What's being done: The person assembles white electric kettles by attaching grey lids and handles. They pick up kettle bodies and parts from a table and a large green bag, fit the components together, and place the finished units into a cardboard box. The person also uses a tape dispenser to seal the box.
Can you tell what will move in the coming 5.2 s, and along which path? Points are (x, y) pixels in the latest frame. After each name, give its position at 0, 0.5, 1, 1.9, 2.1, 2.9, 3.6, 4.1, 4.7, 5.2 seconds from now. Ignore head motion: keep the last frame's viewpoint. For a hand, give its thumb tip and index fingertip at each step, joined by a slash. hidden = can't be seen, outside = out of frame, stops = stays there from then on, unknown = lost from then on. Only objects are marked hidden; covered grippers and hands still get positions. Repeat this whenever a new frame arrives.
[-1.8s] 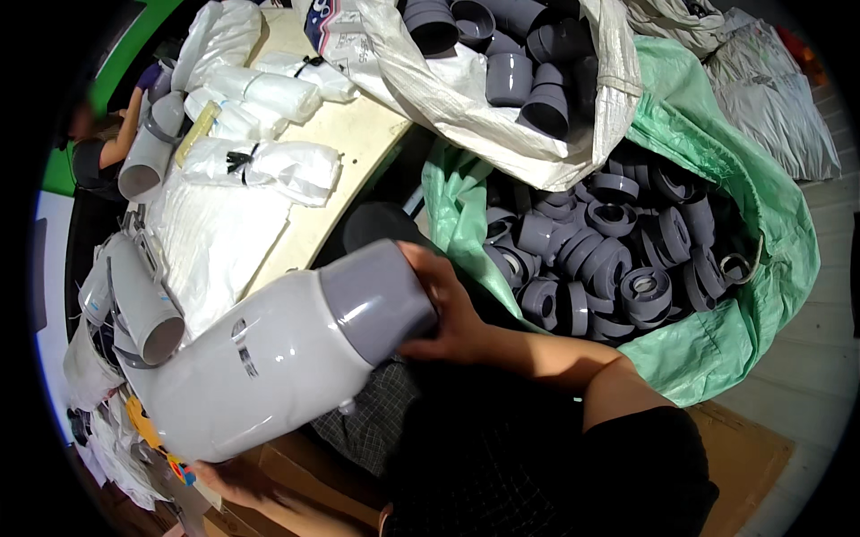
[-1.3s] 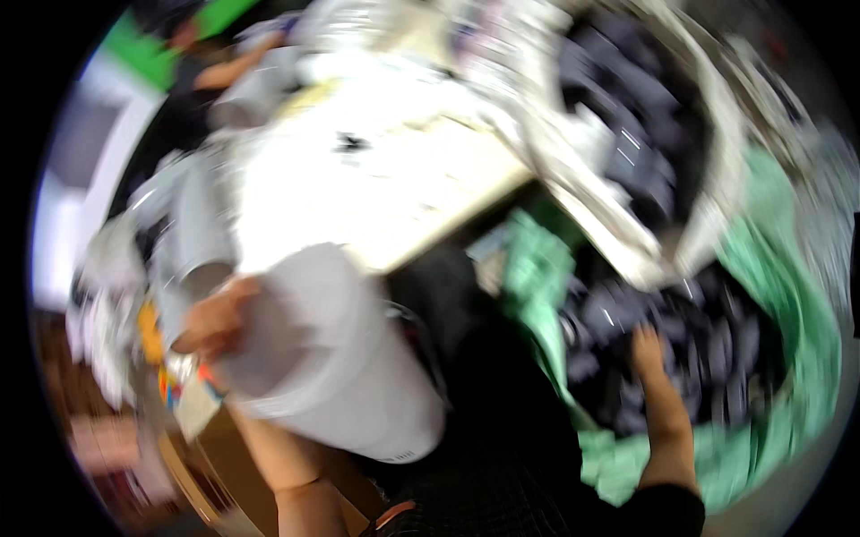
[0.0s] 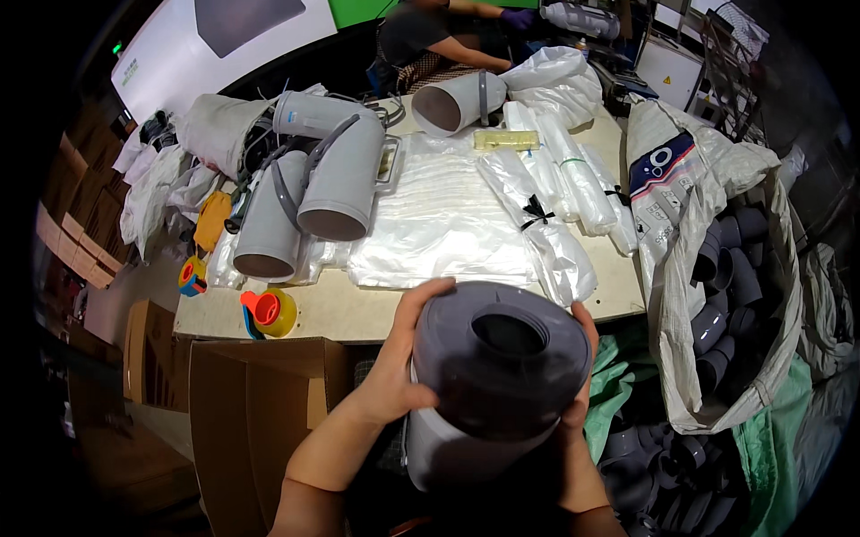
light grey kettle body: (470, 443) (475, 435) (476, 467) (517, 440) (563, 445) (515, 420) (515, 420) (392, 378) hidden hidden
round grey screw-on base: (501, 356) (508, 348) (484, 379) (609, 397) (617, 408) (603, 375) (603, 375) (350, 262) hidden hidden
clear plastic bag: hidden hidden hidden hidden hidden (471, 249) (580, 290) (388, 353) hidden hidden
left hand: (447, 407)/(446, 281) (451, 378)/(452, 282) (463, 441)/(433, 358) (419, 367)/(427, 371) (513, 357)/(513, 353) (463, 241)/(466, 250) (534, 352)/(538, 343) (420, 520)/(426, 513) (318, 456)/(329, 450) (269, 348)/(261, 343)
right hand: (581, 407)/(573, 305) (592, 379)/(573, 299) (506, 469)/(571, 369) (674, 376)/(648, 381) (680, 377)/(658, 384) (506, 313)/(505, 311) (678, 347)/(674, 339) (438, 475)/(431, 435) (653, 321)/(662, 311) (716, 262)/(721, 258)

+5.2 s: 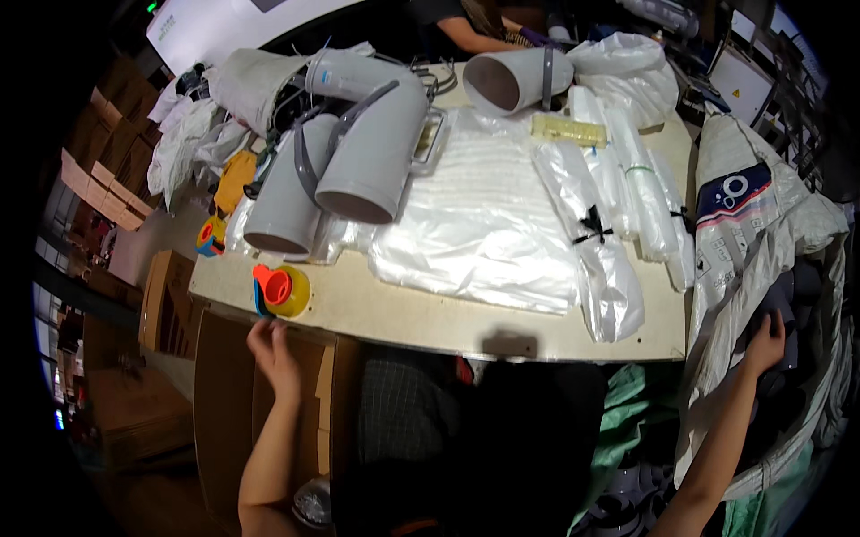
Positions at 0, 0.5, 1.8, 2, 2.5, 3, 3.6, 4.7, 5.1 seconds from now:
light grey kettle body: (374, 148) (359, 133) (442, 402) (430, 421) (471, 421) (519, 446) (476, 506) (493, 472) (529, 506)
dark grey cup lid: hidden (760, 349) (622, 436) (615, 490) hidden hidden hidden hidden hidden
round grey screw-on base: hidden hidden hidden hidden hidden (644, 455) (536, 419) (570, 391) (633, 507)
left hand: (277, 332)/(270, 323) (331, 193)/(326, 184) (308, 381)/(326, 363) (267, 370)/(294, 349) (357, 358)/(369, 370) (532, 387)/(545, 300) (474, 491)/(489, 323) (550, 360)/(545, 361) (497, 464)/(499, 461)
right hand: (767, 314)/(773, 310) (759, 376)/(779, 376) (678, 438)/(671, 392) (633, 532)/(664, 438) (627, 452)/(634, 448) (636, 468)/(654, 461) (597, 511)/(630, 366) (543, 427)/(594, 401) (706, 471)/(680, 475)

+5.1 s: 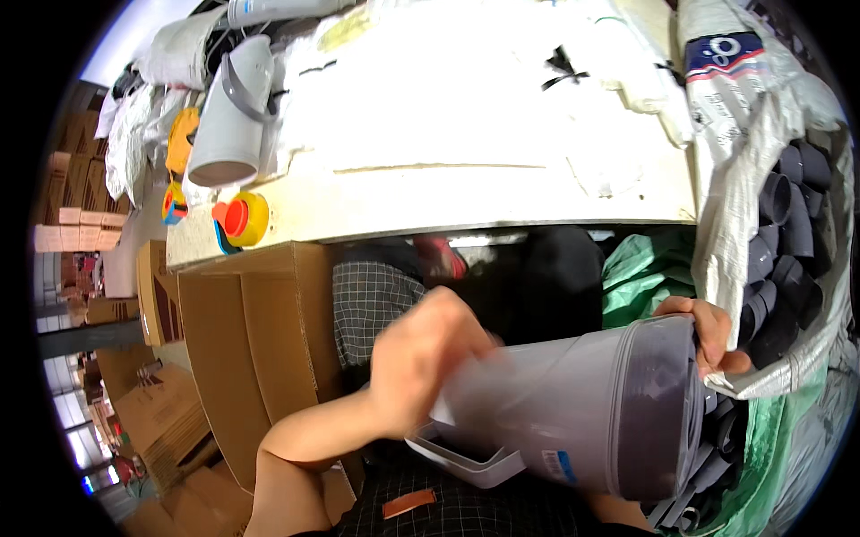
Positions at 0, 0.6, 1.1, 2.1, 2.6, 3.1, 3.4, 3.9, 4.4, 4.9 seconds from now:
light grey kettle body: (537, 409) (519, 371) (519, 371) (471, 300) (249, 420) (341, 348) hidden hidden hidden hidden
light grey kettle body: (231, 114) (231, 114) (231, 114) (231, 114) (231, 114) (231, 114) (231, 114) (269, 97) (256, 129) (229, 156)
dark grey cup lid: hidden hidden hidden hidden hidden hidden hidden (750, 262) (763, 249) (774, 244)
round grey screw-on base: (661, 407) (654, 353) (654, 353) (489, 157) (249, 394) hidden hidden hidden hidden hidden
clear plastic bag: hidden (451, 119) (508, 168) (484, 222) (241, 386) (341, 345) hidden hidden hidden hidden
clear plastic bag: hidden hidden hidden hidden (375, 311) (642, 427) (680, 438) stops
left hand: (478, 357)/(481, 354) (456, 126)/(450, 129) (480, 164)/(494, 177) (399, 444)/(408, 434) (299, 394)/(314, 401) (335, 341)/(337, 336) (221, 191)/(225, 185) (223, 154)/(207, 150) (181, 242)/(155, 247) (283, 304)/(231, 323)
right hand: (743, 360)/(712, 364) (642, 206)/(602, 214) (544, 202)/(542, 186) (499, 386)/(497, 355) (524, 332)/(519, 314) (650, 410)/(662, 399) (644, 325)/(655, 306) (734, 270)/(743, 260) (748, 264)/(769, 240) (755, 257)/(800, 231)

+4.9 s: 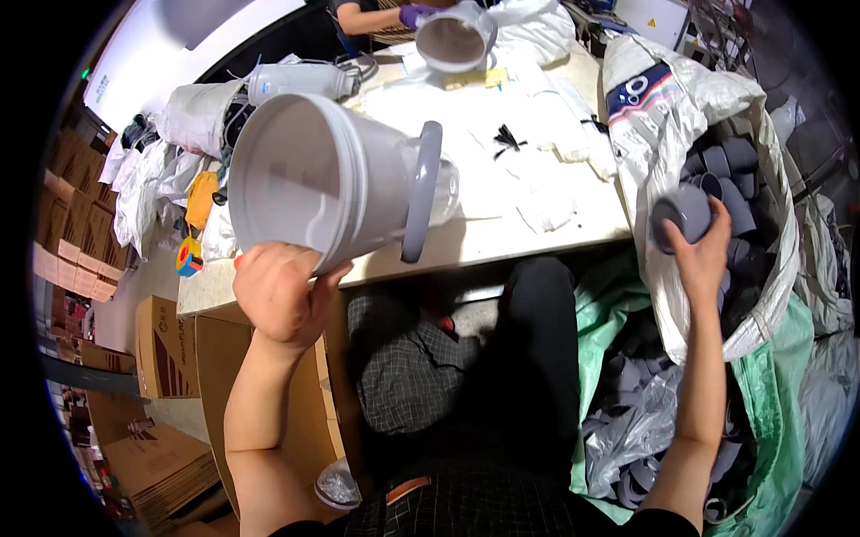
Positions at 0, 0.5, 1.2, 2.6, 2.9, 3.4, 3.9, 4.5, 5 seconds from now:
light grey kettle body: (336, 181) (342, 228) (426, 304) (508, 326) (475, 346) (457, 341) (441, 343) (524, 370) (471, 384)
dark grey cup lid: (681, 217) (574, 244) (554, 326) hidden hidden hidden hidden hidden hidden
round grey base with blue centre: hidden hidden hidden (596, 270) (554, 265) (483, 253) (473, 244) (582, 301) (552, 303)
clear plastic bag: (632, 430) (632, 430) (632, 430) (632, 430) (632, 430) (632, 430) (632, 430) (632, 430) (649, 424)
left hand: (344, 264)/(319, 263) (226, 283)/(235, 277) (266, 298)/(281, 279) (449, 223)/(464, 178) (398, 228)/(414, 182) (429, 307)/(433, 214) (485, 263)/(464, 229) (431, 312)/(447, 294) (420, 354)/(427, 340)
right hand: (666, 232)/(703, 199) (615, 243)/(587, 230) (589, 361)/(589, 296) (677, 260)/(668, 243) (572, 206)/(557, 190) (531, 322)/(557, 232) (480, 296)/(509, 241) (616, 283)/(603, 274) (587, 456)/(598, 452)

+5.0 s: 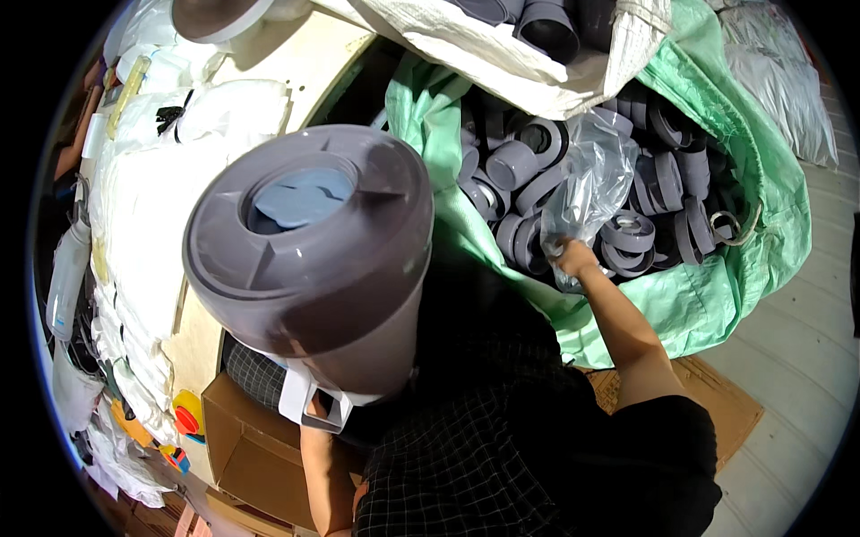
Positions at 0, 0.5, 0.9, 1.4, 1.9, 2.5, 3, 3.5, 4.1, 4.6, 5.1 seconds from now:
light grey kettle body: (352, 356) (357, 346) (355, 313) (275, 380) (275, 380) (275, 380) (275, 380) (277, 361) (265, 444) hidden hidden
light grey kettle body: (222, 16) (222, 16) (222, 16) (222, 16) (222, 16) (222, 16) (222, 16) (222, 16) (222, 16) outside (54, 292)
round grey base with blue centre: (309, 231) (323, 217) (354, 201) (238, 288) (238, 288) (238, 288) (238, 288) (179, 243) hidden hidden hidden
clear plastic bag: (587, 188) (588, 197) (587, 183) (172, 194) (143, 214) (100, 251) (184, 174) (263, 299) (247, 462) hidden hidden
left hand: (294, 373)/(295, 341) (310, 359)/(310, 326) (330, 367)/(316, 328) (231, 334)/(237, 321) (163, 174)/(182, 160) (141, 206)/(155, 187) (192, 260)/(176, 253) (385, 434)/(381, 422) (250, 432)/(268, 431) (252, 411)/(254, 416) (245, 382)/(213, 368)
right hand: (553, 259)/(561, 245) (588, 285)/(583, 269) (550, 211)/(548, 212) (224, 134)/(232, 127) (241, 153)/(247, 130) (190, 134)/(203, 130) (362, 19)/(357, 28) (387, 320)/(365, 275) (261, 343)/(247, 331) (186, 20)/outside (66, 260)/(77, 141)

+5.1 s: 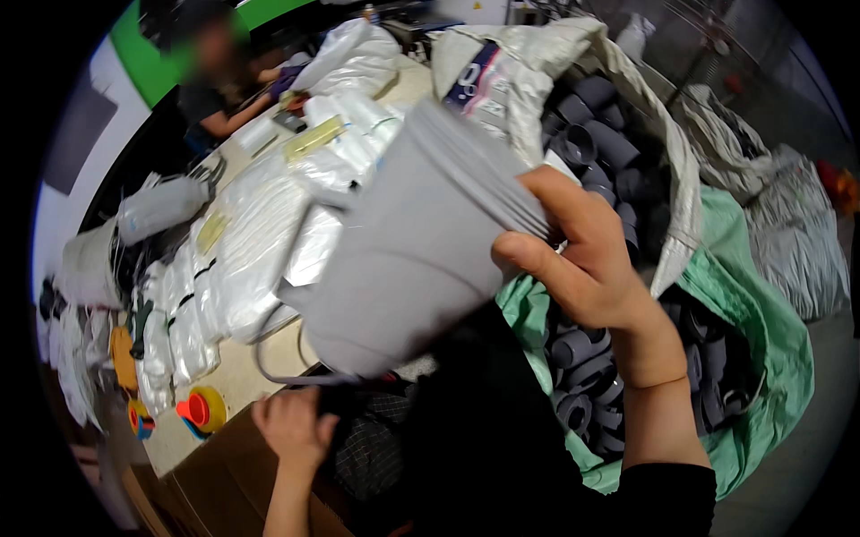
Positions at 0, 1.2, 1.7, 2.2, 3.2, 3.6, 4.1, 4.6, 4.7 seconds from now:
light grey kettle body: (410, 242) (354, 355) (344, 367) (397, 387) (396, 435) (406, 458) (400, 425) (502, 413) (482, 416)
dark grey cup lid: hidden (506, 281) (513, 368) hidden hidden hidden hidden hidden hidden
round grey screw-on base: hidden hidden hidden hidden (363, 335) (359, 373) (379, 328) (556, 353) (545, 349)
left hand: (330, 412)/(309, 386) (257, 418)/(267, 405) (215, 440)/(247, 442) (298, 322)/(313, 359) (310, 392)/(303, 274) (358, 428)/(289, 357) (356, 311)/(349, 313) (394, 406)/(400, 400) (378, 326)/(373, 323)
right hand: (491, 256)/(494, 213) (533, 272)/(485, 274) (523, 341)/(495, 337) (584, 410)/(595, 398) (427, 388)/(416, 274) (418, 394)/(423, 309) (376, 357)/(374, 312) (579, 272)/(561, 298) (573, 266)/(555, 293)

